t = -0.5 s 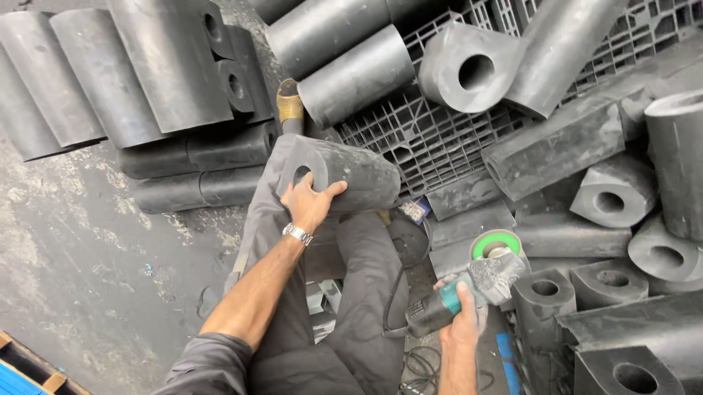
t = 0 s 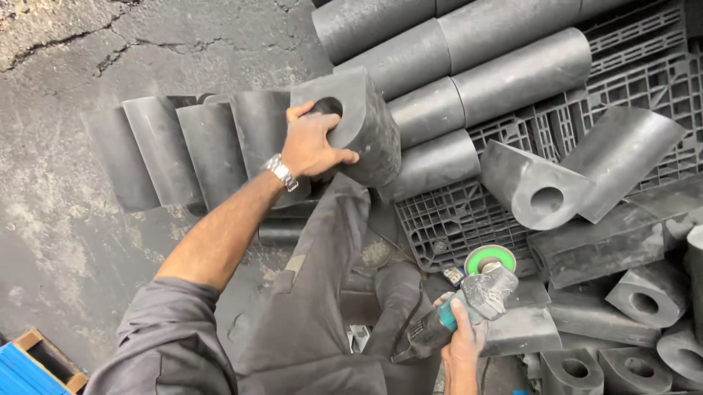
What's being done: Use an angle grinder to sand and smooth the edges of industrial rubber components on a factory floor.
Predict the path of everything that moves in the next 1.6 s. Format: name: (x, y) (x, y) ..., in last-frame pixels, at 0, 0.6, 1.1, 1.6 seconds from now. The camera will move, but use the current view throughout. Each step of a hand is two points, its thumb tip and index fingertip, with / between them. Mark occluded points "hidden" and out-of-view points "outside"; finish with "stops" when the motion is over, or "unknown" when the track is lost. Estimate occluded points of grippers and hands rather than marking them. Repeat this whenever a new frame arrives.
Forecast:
dark gray D-shaped rubber block with hole: (357, 126) (322, 33) (324, 15) (328, 19)
angle grinder with green disc: (467, 302) (423, 262) (417, 241) (416, 218)
left hand: (354, 162)/(335, 133) outside outside outside
right hand: (455, 307)/(457, 298) (404, 274)/(406, 266) (397, 251)/(402, 243) (393, 227)/(397, 222)

